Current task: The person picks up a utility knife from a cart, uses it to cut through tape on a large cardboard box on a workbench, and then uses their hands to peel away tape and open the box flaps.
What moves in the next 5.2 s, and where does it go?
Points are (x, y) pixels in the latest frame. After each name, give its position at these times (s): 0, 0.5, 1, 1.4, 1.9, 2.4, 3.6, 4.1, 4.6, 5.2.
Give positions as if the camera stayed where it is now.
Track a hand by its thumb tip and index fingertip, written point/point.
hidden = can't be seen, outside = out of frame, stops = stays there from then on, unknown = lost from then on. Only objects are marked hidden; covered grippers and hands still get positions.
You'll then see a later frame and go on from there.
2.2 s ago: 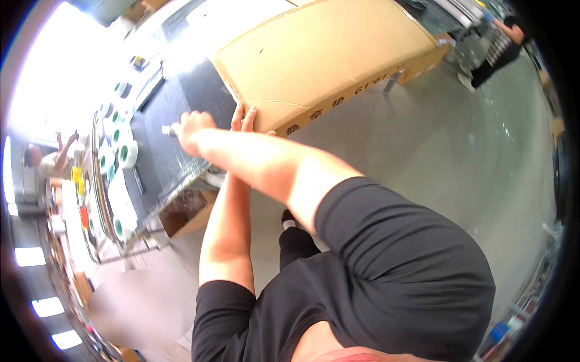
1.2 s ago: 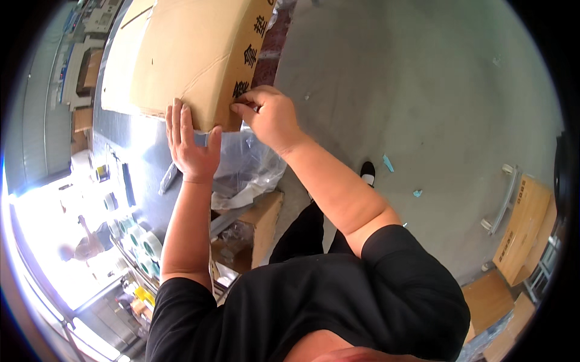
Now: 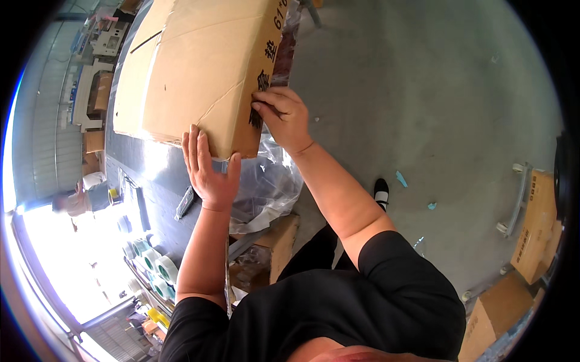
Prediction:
printed cardboard scrap: hidden hidden hidden hidden hidden (254, 109) (262, 110) (286, 109) hidden hidden
left hand: (230, 153)/(203, 131) (231, 155)/(201, 132) (236, 157)/(202, 136) (237, 156)/(202, 135) (237, 156)/(202, 135) (238, 157)/(201, 135) (235, 155)/(201, 133) (232, 148)/(202, 120) (237, 141)/(218, 103) (235, 139)/(221, 102)
right hand: (256, 105)/(257, 93) (257, 102)/(257, 96) (257, 105)/(258, 98) (261, 106)/(263, 100) (257, 103)/(258, 97) (259, 115)/(260, 104) (277, 115)/(268, 108) (283, 120)/(278, 125) (259, 128)/(261, 118) (256, 139)/(259, 138)

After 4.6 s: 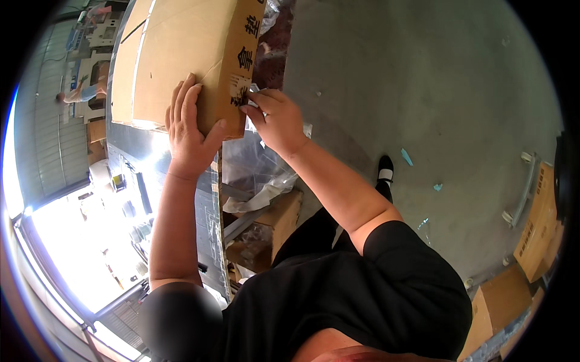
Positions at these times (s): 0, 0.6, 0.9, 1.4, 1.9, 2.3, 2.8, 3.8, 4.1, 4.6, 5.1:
left hand: (222, 122)/(199, 85) (220, 120)/(202, 84) (222, 118)/(202, 83) (224, 119)/(201, 83) (225, 120)/(203, 84) (227, 119)/(205, 85) (226, 119)/(205, 85) (218, 105)/(200, 74) stops
right hand: (246, 106)/(248, 96) (241, 119)/(244, 118) (239, 121)/(244, 119) (243, 111)/(247, 106) (252, 109)/(254, 107) (251, 110)/(256, 102) (261, 99)/(263, 94) (244, 74)/(247, 63) (243, 77)/(245, 71) (246, 83)/(246, 80) (251, 71)/(254, 72)

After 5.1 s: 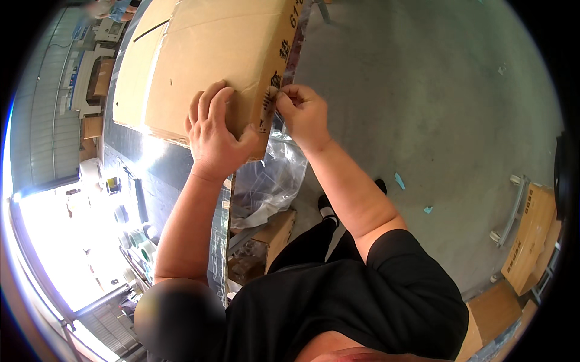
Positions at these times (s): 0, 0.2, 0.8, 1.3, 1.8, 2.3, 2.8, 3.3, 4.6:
printed cardboard scrap: (274, 91) (272, 92) (277, 86) (283, 79) (296, 106) hidden hidden hidden hidden
small brown cardboard scrap: hidden hidden hidden hidden hidden hidden hidden (274, 77) (340, 143)
left hand: (241, 127)/(229, 89) (241, 127)/(229, 89) (244, 127)/(230, 91) (243, 127)/(229, 91) (245, 127)/(232, 89) (236, 138)/(225, 97) (238, 142)/(225, 100) stops
right hand: (276, 95)/(277, 96) (272, 96)/(278, 91) (278, 92)/(287, 85) (291, 82)/(296, 81) (297, 106)/(297, 106) (276, 75)/(277, 67) (275, 75)/(277, 67) (276, 81)/(280, 71) (341, 107)/(343, 107)

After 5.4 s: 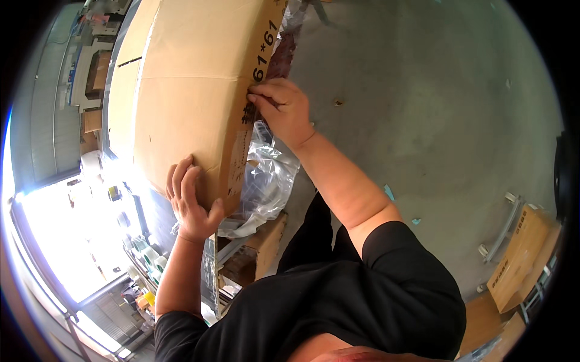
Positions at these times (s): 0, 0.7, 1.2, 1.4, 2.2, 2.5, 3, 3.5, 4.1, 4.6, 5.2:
printed cardboard strip: hidden hidden (252, 101) (251, 105) (252, 114) (256, 133) (276, 94) (348, 107) stops
left hand: (214, 201)/(198, 169) (213, 203)/(196, 169) (213, 204)/(197, 171) (213, 205)/(197, 172) (214, 203)/(197, 169) (214, 203)/(197, 171) (212, 193)/(198, 165) (209, 175)/(197, 151) (208, 179)/(197, 153) stops
right hand: (253, 98)/(254, 90) (254, 99)/(256, 94) (257, 102)/(259, 97) (260, 106)/(262, 101) (266, 113)/(267, 109) (271, 143)/(273, 140) (288, 110)/(286, 101) (265, 59)/(265, 53) (261, 66)/(261, 58) (257, 66)/(259, 60) (264, 75)/(267, 68)

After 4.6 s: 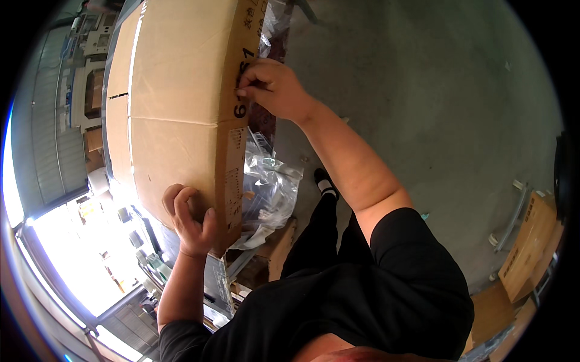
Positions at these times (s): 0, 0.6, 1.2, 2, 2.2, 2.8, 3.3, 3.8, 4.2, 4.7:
printed cardboard strip: hidden (244, 98) (249, 107) (272, 94) hidden hidden hidden hidden hidden hidden
right hand: (240, 95)/(241, 88) (249, 104)/(250, 97) (258, 110)/(254, 104) (281, 101)/(278, 93) (253, 77)/(252, 67) (250, 47)/(249, 40) (247, 47)/(250, 42) (254, 49)/(252, 43) (262, 53)/(259, 48) (267, 63)/(259, 54)

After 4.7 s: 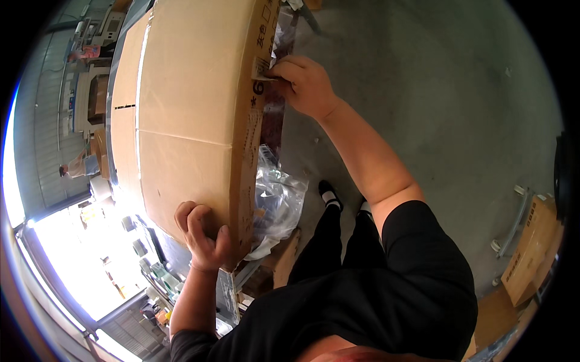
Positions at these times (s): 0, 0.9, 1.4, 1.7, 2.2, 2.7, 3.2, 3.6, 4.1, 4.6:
printed cardboard strip: (266, 78) (314, 133) (307, 153) stops
triangular cardboard scrap: hidden hidden hidden hidden hidden (260, 56) (265, 65) (314, 134) (352, 46) (352, 46)
left hand: (221, 231)/(206, 210) (221, 220)/(206, 202) (205, 112)/(187, 83) (204, 94)/(188, 69) unknown
right hand: (276, 81)/(269, 72) (320, 115)/(327, 106) (266, 42)/(266, 36) (263, 46)/(264, 36) (264, 44)/(263, 34) (266, 47)/(269, 37) (279, 62)/(283, 52) (319, 123)/(316, 118) (275, 21)/(274, 15) (272, 8)/(272, 3)

